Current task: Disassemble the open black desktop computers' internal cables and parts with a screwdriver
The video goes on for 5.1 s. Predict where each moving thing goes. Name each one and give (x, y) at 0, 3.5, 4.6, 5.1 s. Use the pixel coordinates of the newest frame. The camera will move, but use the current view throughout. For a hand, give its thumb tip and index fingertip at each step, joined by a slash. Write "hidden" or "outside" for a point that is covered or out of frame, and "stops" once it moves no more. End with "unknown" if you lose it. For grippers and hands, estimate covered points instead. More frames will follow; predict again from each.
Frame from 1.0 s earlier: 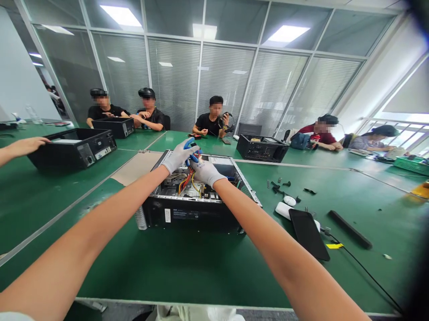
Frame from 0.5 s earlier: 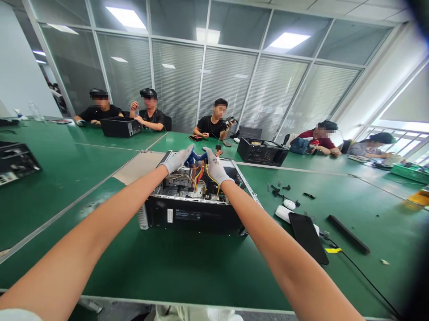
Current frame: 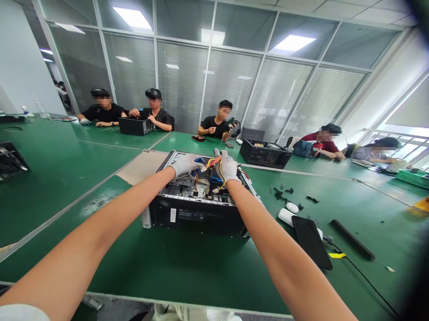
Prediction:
multicolored power cable bundle: (213, 166) (208, 174) (204, 173) (199, 174)
blue data cable: (200, 162) (218, 180) hidden hidden
left hand: (204, 167)/(201, 167) (194, 174)/(196, 171) (196, 177)/(197, 170) (194, 172)/(195, 164)

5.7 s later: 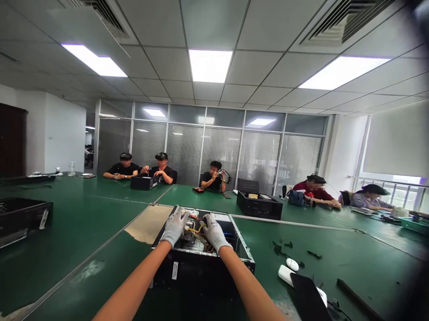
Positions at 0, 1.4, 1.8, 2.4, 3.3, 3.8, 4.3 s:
multicolored power cable bundle: (195, 227) (200, 231) (204, 229) (203, 229) (202, 224) stops
right hand: (202, 225)/(201, 222) (199, 225)/(199, 223) (201, 240)/(202, 236) (205, 228)/(202, 221) (202, 222)/(203, 218) (204, 220)/(202, 217) (201, 217)/(201, 216)

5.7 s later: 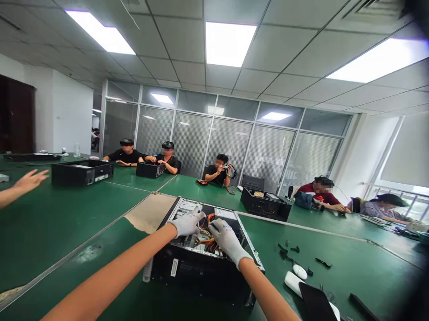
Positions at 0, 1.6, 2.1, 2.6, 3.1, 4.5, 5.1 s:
open black desktop computer case: (204, 253) (207, 210) (207, 206) (207, 210) stops
multicolored power cable bundle: (206, 228) (211, 199) stops
left hand: (199, 228)/(204, 217) (209, 198)/(204, 199) (207, 197)/(204, 199) (208, 233)/(206, 239) (205, 246)/(206, 244) (207, 249)/(206, 248) (209, 245)/(208, 250)
right hand: (214, 232)/(209, 229) (216, 204)/(218, 209) (216, 206)/(216, 208) (210, 233)/(207, 242) (210, 243)/(207, 253) (209, 246)/(207, 255) (209, 245)/(206, 251)

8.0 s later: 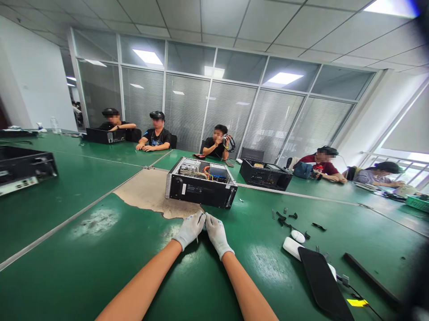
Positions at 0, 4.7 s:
open black desktop computer case: (202, 184) (199, 199)
left hand: (201, 221)/(204, 217) (191, 182)/(189, 175)
right hand: (206, 221)/(203, 217) (199, 187)/(199, 193)

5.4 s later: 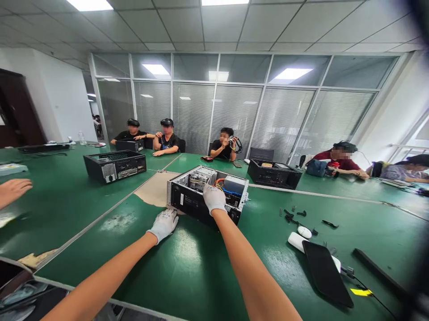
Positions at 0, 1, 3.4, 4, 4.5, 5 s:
open black desktop computer case: hidden (209, 197) (214, 212) stops
multicolored power cable bundle: (219, 184) (219, 184) (218, 195) (221, 194) (218, 193) (216, 192)
left hand: (177, 216)/(177, 213) (175, 217)/(176, 214) (217, 212)/(218, 209) (219, 187)/(216, 188) (209, 179)/(208, 176) (209, 180)/(204, 176)

